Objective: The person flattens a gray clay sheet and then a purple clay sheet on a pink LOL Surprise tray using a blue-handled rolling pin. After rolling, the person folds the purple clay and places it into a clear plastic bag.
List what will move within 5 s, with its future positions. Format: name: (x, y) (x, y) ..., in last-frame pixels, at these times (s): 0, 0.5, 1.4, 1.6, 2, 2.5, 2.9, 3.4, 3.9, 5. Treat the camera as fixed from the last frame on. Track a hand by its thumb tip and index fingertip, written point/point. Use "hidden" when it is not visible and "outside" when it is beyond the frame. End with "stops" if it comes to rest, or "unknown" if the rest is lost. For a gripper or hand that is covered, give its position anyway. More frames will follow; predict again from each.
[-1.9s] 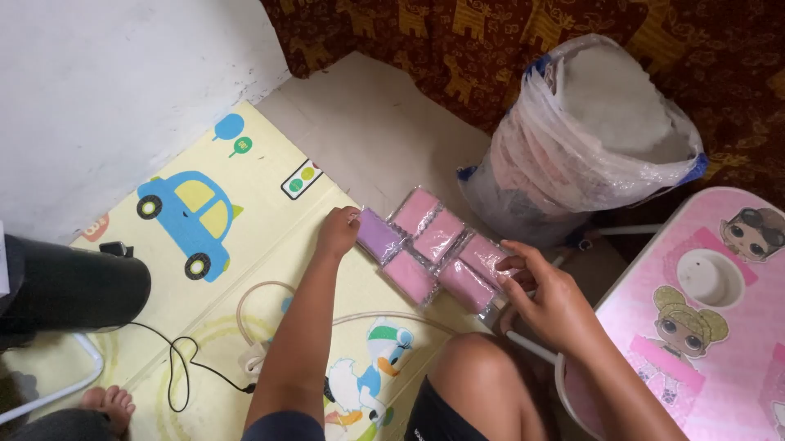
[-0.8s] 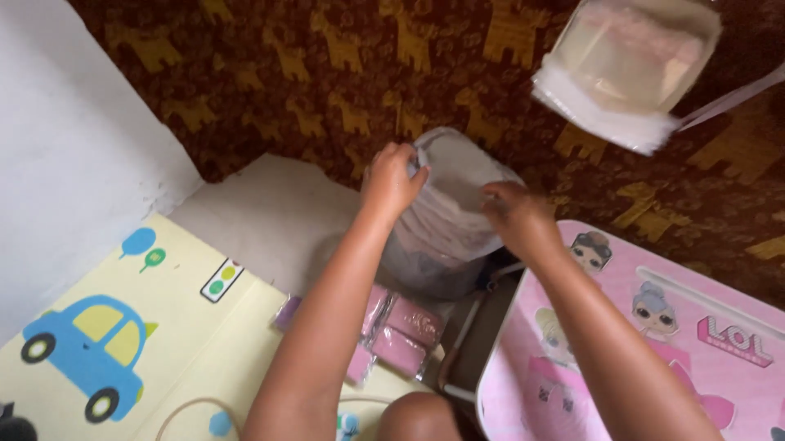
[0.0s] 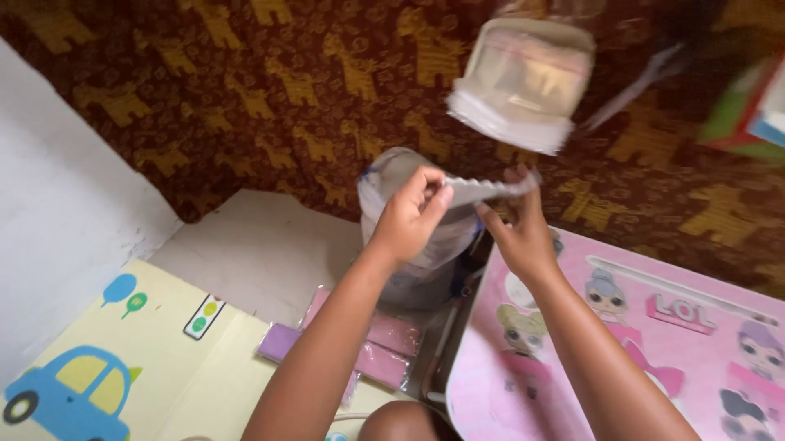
gray and purple cloth sheet with zigzag edges: (486, 192) (669, 369) (689, 401) (693, 408) stops
blue-handled white roller: (773, 110) (773, 110) (773, 110) (773, 110) (773, 110) (773, 110) (773, 110) outside (748, 340) (719, 394)
left hand: (448, 194)/(448, 188) (622, 298)/(607, 283) (681, 412)/(667, 349) (695, 403)/(761, 434) outside/(741, 408) (669, 440)/(693, 389) (647, 426)/(646, 364) (654, 435)/(646, 364) (656, 434)/(642, 364) (647, 428)/(641, 356)
right hand: (483, 205)/(522, 166) (715, 350)/(775, 307) (655, 431)/(680, 372) outside/(647, 429) outside/(730, 385) (717, 405)/(747, 334) outside outside outside outside/(751, 409)

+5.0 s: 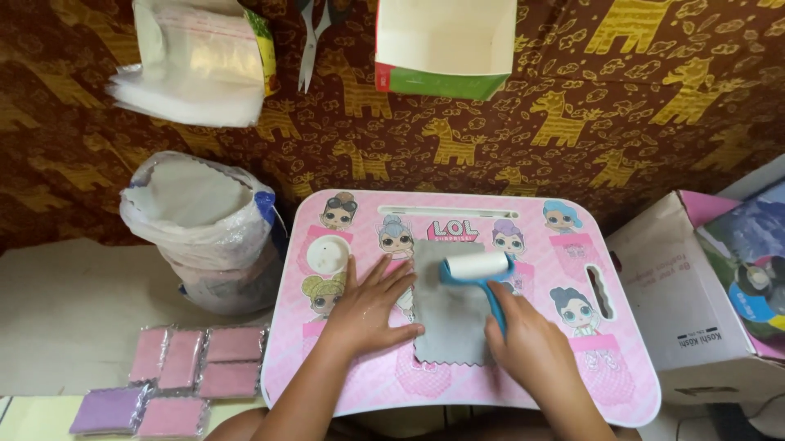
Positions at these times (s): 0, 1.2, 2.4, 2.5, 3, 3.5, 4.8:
blue-handled white roller: (483, 281) (509, 363) (427, 251) (432, 271) (452, 344) (464, 380) (478, 359)
left hand: (424, 330)/(416, 273) (421, 326)/(416, 273) (419, 323)/(397, 249) (408, 306)/(399, 252) (398, 289)/(408, 262) (397, 289)/(413, 269) (406, 300)/(414, 274)
right hand: (491, 321)/(491, 284) (525, 420)/(522, 368) (433, 286)/(442, 260) (437, 312)/(448, 287) (461, 393)/(465, 348) outside/(479, 380) (525, 416)/(500, 368)

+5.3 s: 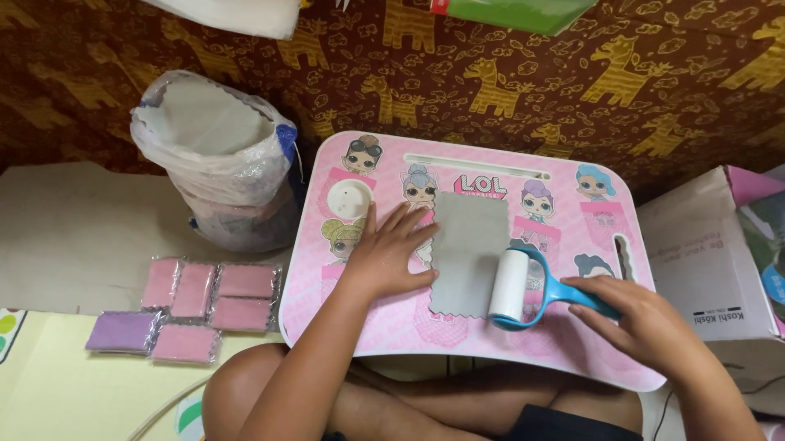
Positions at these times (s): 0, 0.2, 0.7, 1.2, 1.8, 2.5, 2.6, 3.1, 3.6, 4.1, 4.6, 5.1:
blue-handled white roller: (535, 289) (509, 283) (504, 281) (457, 281) (553, 295) (455, 286) (463, 286) (536, 273) (469, 247) (522, 245) (458, 208) (466, 208)
left hand: (435, 274)/(439, 226) (424, 246)/(437, 223) (418, 245)/(429, 226) (414, 244)/(429, 222) (459, 280)/(454, 236) (413, 253)/(430, 229) (413, 254)/(432, 231) (440, 293)/(425, 217) (439, 301)/(423, 209) (437, 283)/(419, 206) (439, 289)/(419, 200) (442, 289)/(426, 210)
right hand: (574, 316)/(563, 284) (540, 302)/(530, 275) (536, 296)/(526, 270) (485, 293)/(475, 269) (599, 320)/(583, 291) (487, 301)/(475, 277) (496, 303)/(484, 279) (572, 294)/(561, 265) (503, 264)/(492, 239) (557, 268)/(550, 234) (495, 222)/(482, 199) (500, 214)/(487, 195)

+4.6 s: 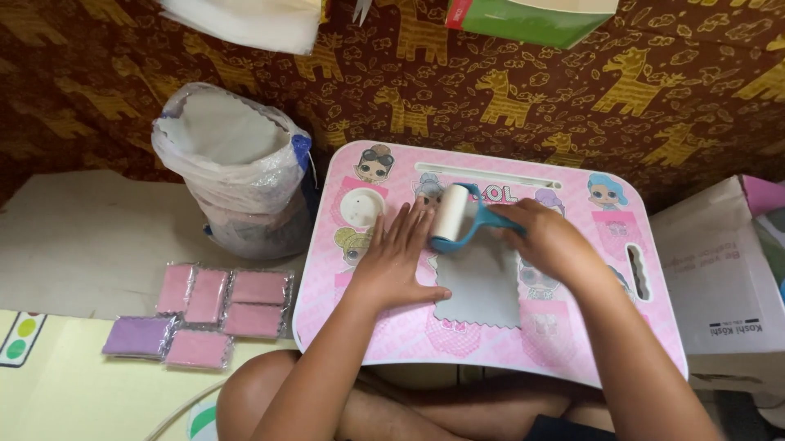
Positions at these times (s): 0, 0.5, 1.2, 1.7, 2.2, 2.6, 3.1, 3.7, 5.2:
blue-handled white roller: (469, 217) (477, 217) (488, 217) (515, 224) (474, 229) (502, 294) (507, 299) (508, 330) (516, 285)
left hand: (450, 297)/(430, 209) (453, 297)/(437, 219) (454, 296)/(432, 219) (455, 299)/(441, 226) (428, 260)/(427, 218) (429, 264)/(442, 235) (433, 265)/(442, 236) (427, 259)/(441, 237) (444, 277)/(441, 236)
right hand: (505, 231)/(492, 208) (511, 223)/(498, 204) (525, 225)/(507, 205) (554, 235)/(537, 214) (496, 257)/(497, 232) (518, 335)/(517, 302) (519, 343)/(519, 305) (520, 376)/(527, 337) (511, 320)/(521, 296)

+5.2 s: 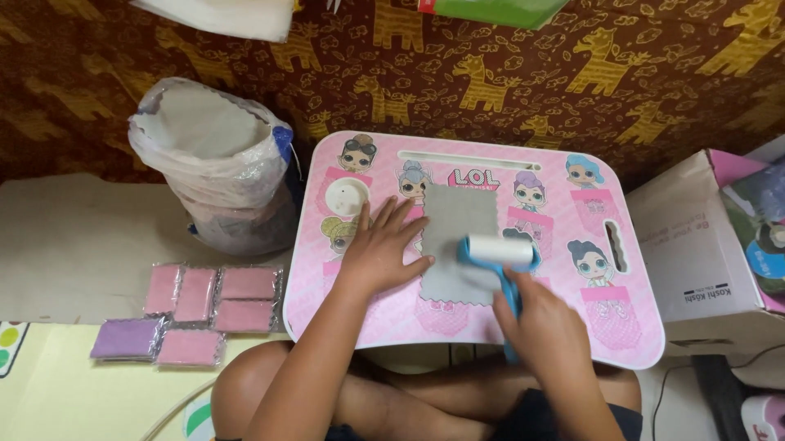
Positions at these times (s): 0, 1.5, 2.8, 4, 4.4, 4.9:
gray and purple cloth sheet with zigzag edges: (459, 244) (459, 244) (459, 244) (466, 254) (461, 261) (456, 243)
blue-handled white roller: (502, 263) (545, 208) (548, 215) stops
left hand: (432, 260)/(428, 221) (431, 264)/(423, 225) (408, 307)/(411, 309) (423, 299)/(430, 302) (433, 299)/(432, 293) (424, 227)/(427, 221)
right hand: (498, 297)/(507, 274) (541, 240)/(555, 221) (503, 313)/(499, 306) (513, 309)/(513, 308) (514, 309)/(505, 299) (491, 233)/(491, 224)

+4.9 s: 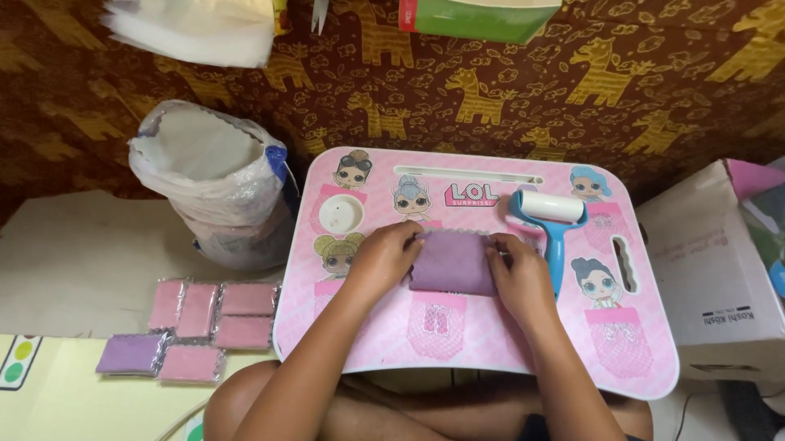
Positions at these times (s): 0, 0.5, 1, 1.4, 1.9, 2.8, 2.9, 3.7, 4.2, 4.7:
blue-handled white roller: (552, 227) (552, 227) (552, 227) (552, 227) (554, 224) (527, 265) (520, 264) (498, 251) (433, 247) (521, 258)
left hand: (419, 245)/(422, 238) (419, 236)/(421, 229) (416, 234)/(418, 225) (412, 232)/(417, 227) (405, 237)/(415, 231) (386, 234)/(419, 228) (383, 234)/(419, 229) (391, 233)/(410, 209) (397, 312)/(398, 305) (419, 316)/(417, 286)
right hand: (489, 250)/(490, 240) (490, 245)/(492, 228) (490, 242)/(491, 222) (490, 242)/(486, 232) (549, 259)/(564, 231) (582, 287)/(552, 268) (567, 283)/(543, 267) (539, 268)/(519, 251) (476, 257)/(451, 242) (573, 279)/(543, 259)

